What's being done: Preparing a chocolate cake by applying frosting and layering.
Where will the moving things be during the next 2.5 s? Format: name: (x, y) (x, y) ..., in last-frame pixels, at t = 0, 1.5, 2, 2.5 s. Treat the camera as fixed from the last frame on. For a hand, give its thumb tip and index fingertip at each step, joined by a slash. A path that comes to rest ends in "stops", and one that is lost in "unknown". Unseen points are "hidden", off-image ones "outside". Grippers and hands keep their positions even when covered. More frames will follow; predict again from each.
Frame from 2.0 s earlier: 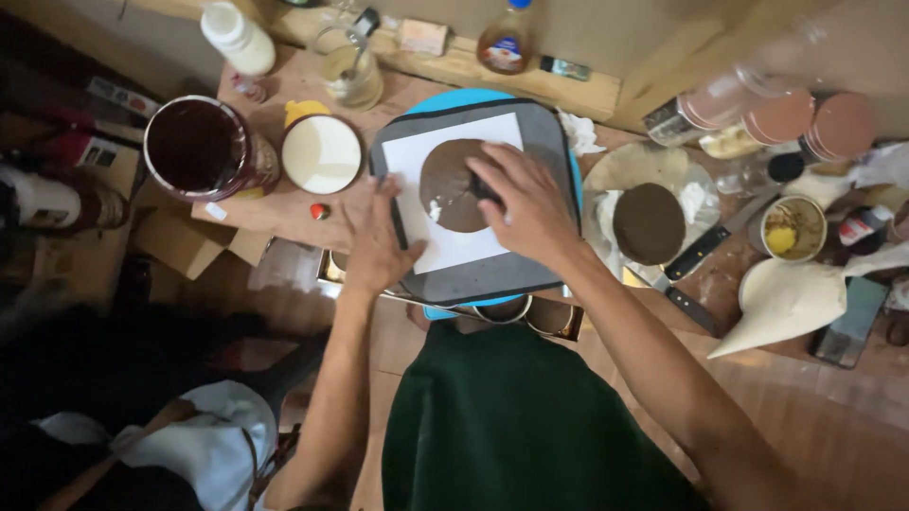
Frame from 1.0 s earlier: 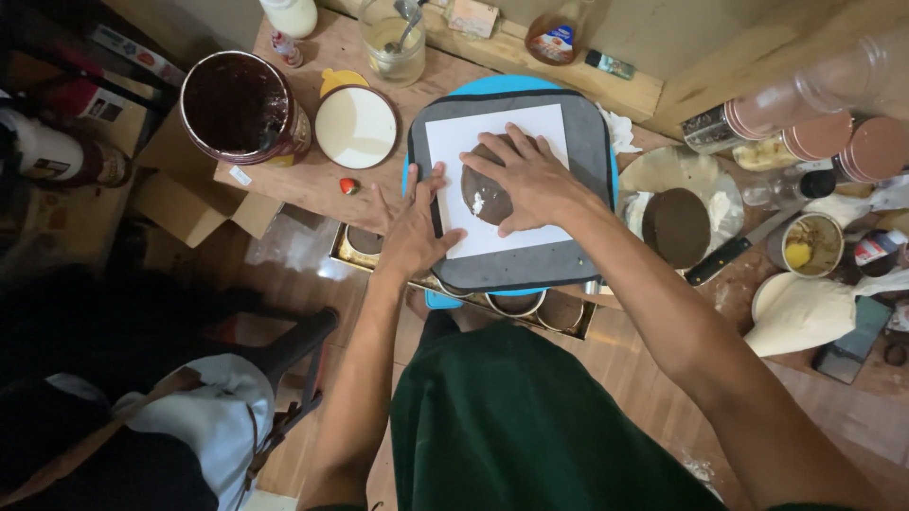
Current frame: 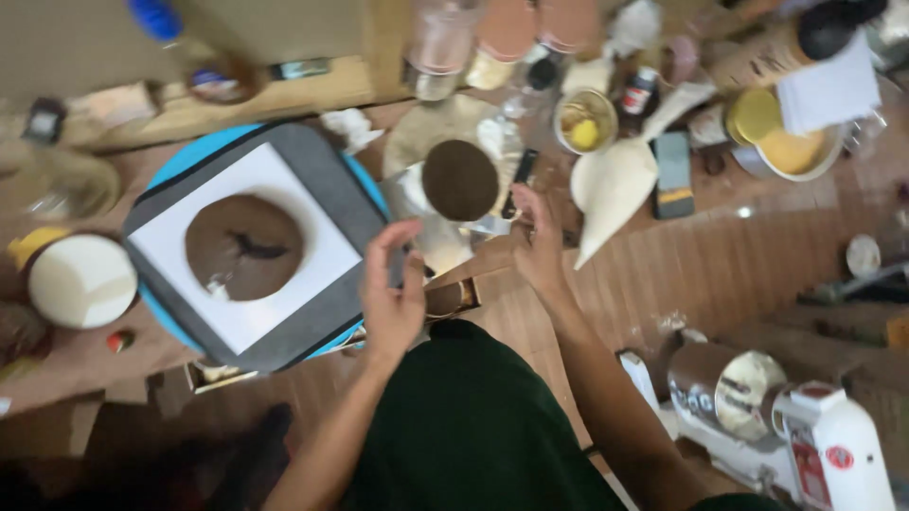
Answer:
white piping bag of frosting: (619, 182) (664, 204) (717, 243) (806, 142)
left hand: (418, 253)/(409, 229) (593, 279)/(581, 257) (844, 180)/(802, 198) outside/(840, 151)
right hand: (524, 222)/(518, 185) (699, 168)/(689, 168) (715, 228)/(715, 202) (727, 173)/(689, 125)

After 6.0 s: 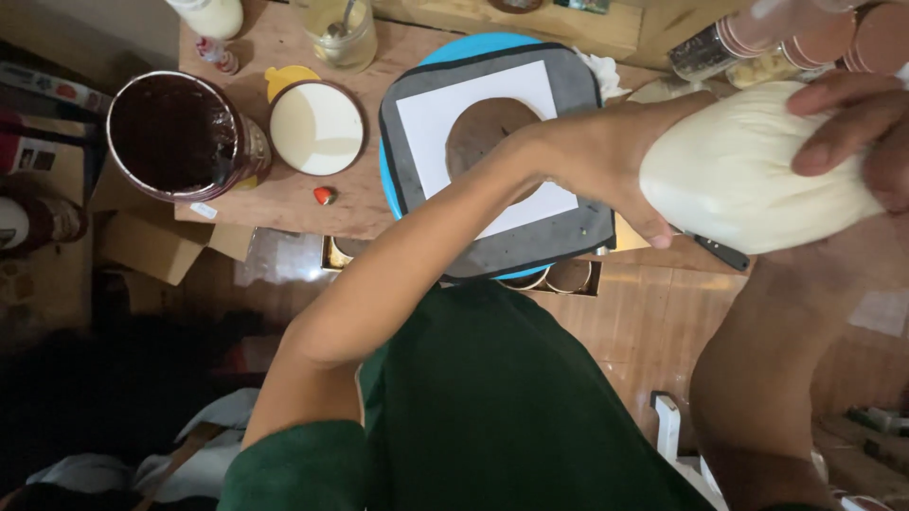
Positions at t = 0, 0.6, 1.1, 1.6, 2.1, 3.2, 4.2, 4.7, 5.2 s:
white piping bag of frosting: (753, 168) (718, 150) (715, 151) (715, 148) (713, 141) (683, 115) (607, 101) (580, 108) (567, 124)
left hand: (650, 248)/(729, 122) (663, 230)/(716, 98) (658, 223)/(707, 112) (668, 216)/(716, 98) (667, 209)/(710, 110) (644, 181)/(671, 94) (582, 153)/(598, 74) (563, 165)/(574, 74) (552, 180)/(560, 89)
right hand: outside/(900, 185) outside/(835, 180) outside/(838, 174) outside/(845, 172) outside/(832, 168) (898, 33)/(809, 140) (777, 4)/(723, 106) (744, 12)/(699, 119) (735, 37)/(678, 145)

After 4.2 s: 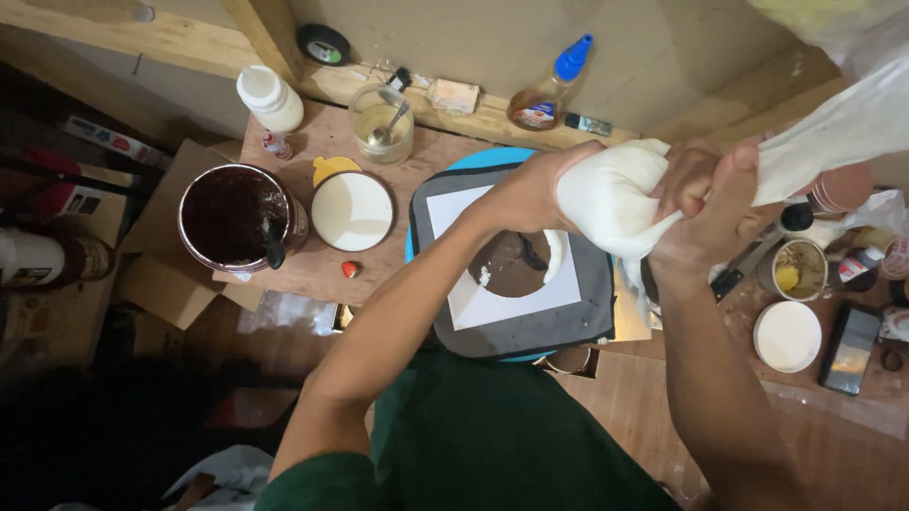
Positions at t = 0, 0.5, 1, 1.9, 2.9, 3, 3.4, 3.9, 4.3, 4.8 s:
white piping bag of frosting: (618, 199) (597, 202) (585, 214) (579, 243) (613, 266) (618, 268) (644, 273) (674, 268) (695, 254) (700, 236)
left hand: (595, 236)/(611, 175) (578, 244)/(592, 174) (568, 256)/(580, 185) (559, 282)/(563, 225) (588, 298)/(588, 249) (593, 299)/(593, 250) (616, 297)/(621, 251) (640, 292)/(654, 241) (663, 281)/(674, 230) (667, 260)/(685, 212)
right hand: (748, 150)/(711, 214) (723, 154)/(692, 223) (717, 171)/(675, 241) (697, 205)/(674, 257) (742, 236)/(700, 291) (747, 241)/(706, 294) (782, 253)/(740, 303) (809, 250)/(781, 279) (829, 232)/(805, 255) (833, 221)/(841, 211)

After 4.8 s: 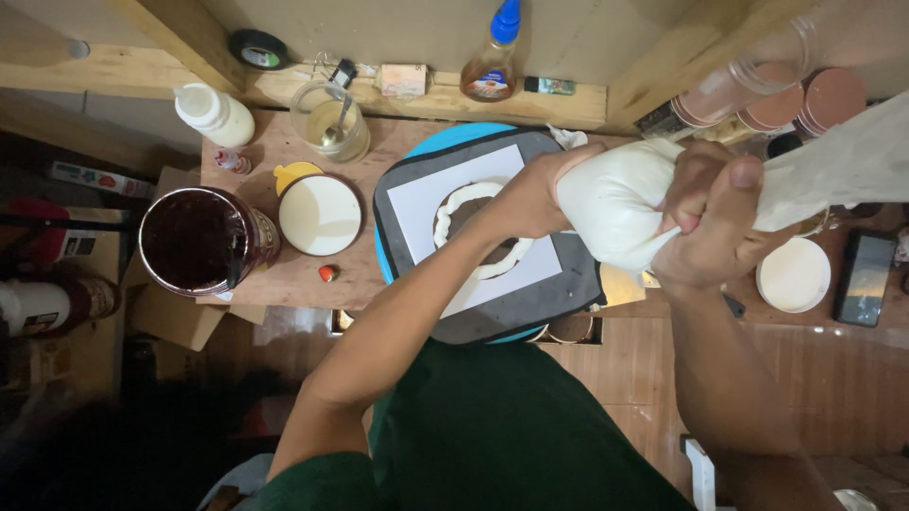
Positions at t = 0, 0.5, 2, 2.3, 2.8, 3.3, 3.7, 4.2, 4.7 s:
white piping bag of frosting: (621, 202) (592, 184) (498, 184) (497, 197) (503, 218) (516, 230) (541, 230) (589, 224) (601, 200)
left hand: (600, 230)/(610, 177) (575, 208)/(589, 149) (495, 207)/(491, 158) (496, 218)/(489, 178) (500, 238)/(496, 196) (514, 246)/(514, 203) (535, 245)/(537, 205) (575, 236)/(587, 174) (586, 232)/(604, 157)
right hand: (737, 167)/(742, 155) (705, 141)/(683, 163) (586, 131)/(576, 161) (581, 138)/(638, 86) (581, 167)/(592, 162) (591, 176)/(619, 145) (619, 184)/(616, 212) (683, 188)/(664, 226) (718, 137)/(712, 159)

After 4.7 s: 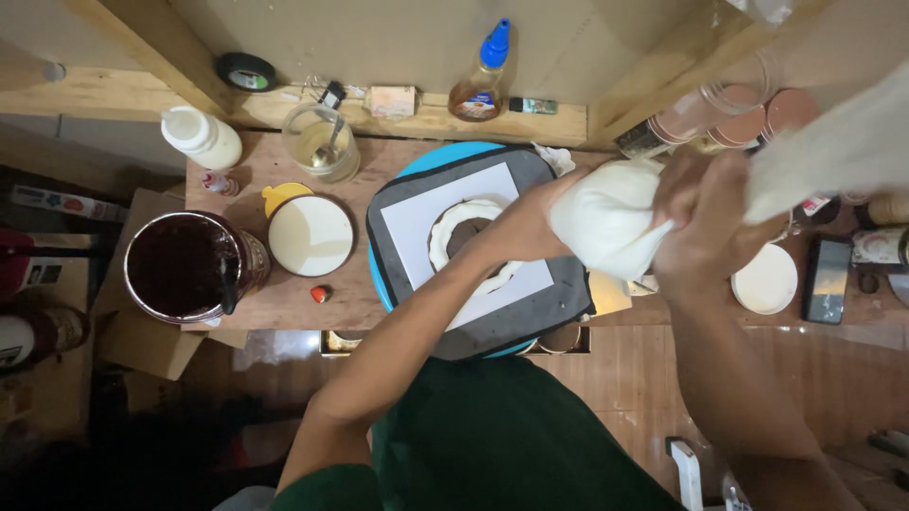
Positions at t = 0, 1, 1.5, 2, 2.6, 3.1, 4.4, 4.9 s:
white piping bag of frosting: (611, 217) (646, 225) (647, 237) (635, 228) (601, 211) (576, 203) (524, 240) (538, 255)
left hand: (595, 247)/(610, 176) (626, 305)/(624, 135) (630, 307)/(638, 189) (623, 288)/(632, 188) (586, 262)/(601, 173) (567, 255)/(578, 165) (527, 292)/(519, 209) (544, 305)/(537, 223)
right hand: (725, 159)/(717, 179) (805, 169)/(723, 234) (811, 185)/(733, 256) (778, 170)/(720, 242) (733, 158)/(681, 229) (696, 149)/(659, 215) (628, 173)/(604, 238) (625, 185)/(614, 251)

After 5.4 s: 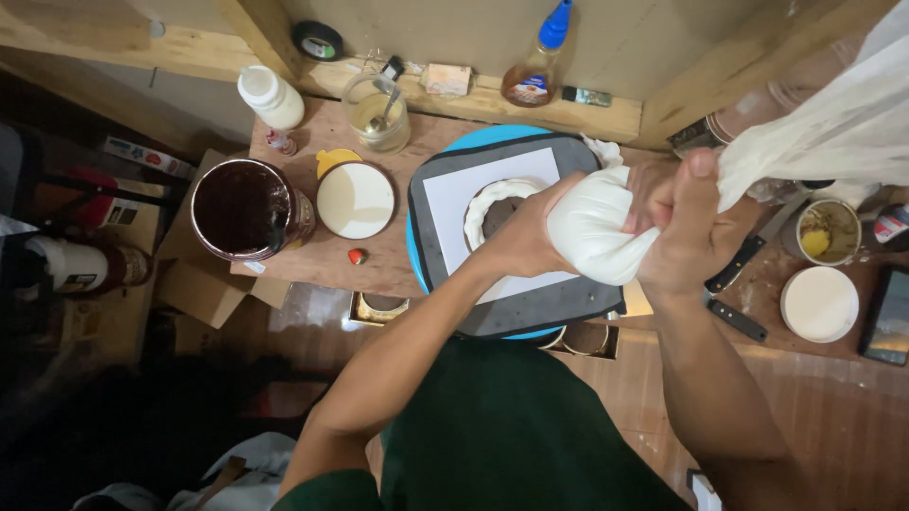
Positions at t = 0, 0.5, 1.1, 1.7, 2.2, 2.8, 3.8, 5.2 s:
white piping bag of frosting: (598, 226) (635, 218) (640, 200) (615, 181) (580, 179) (554, 191) (556, 221) (619, 220)
left hand: (599, 276)/(608, 192) (619, 265)/(637, 185) (631, 246)/(650, 168) (610, 227)/(616, 156) (579, 225)/(583, 152) (556, 240)/(556, 165) (560, 271)/(559, 197) (606, 285)/(637, 182)
right hand: (702, 156)/(674, 223) (756, 158)/(713, 225) (764, 152)/(724, 211) (733, 133)/(697, 185) (692, 123)/(660, 188) (659, 129)/(633, 197) (650, 149)/(632, 216) (771, 149)/(709, 221)

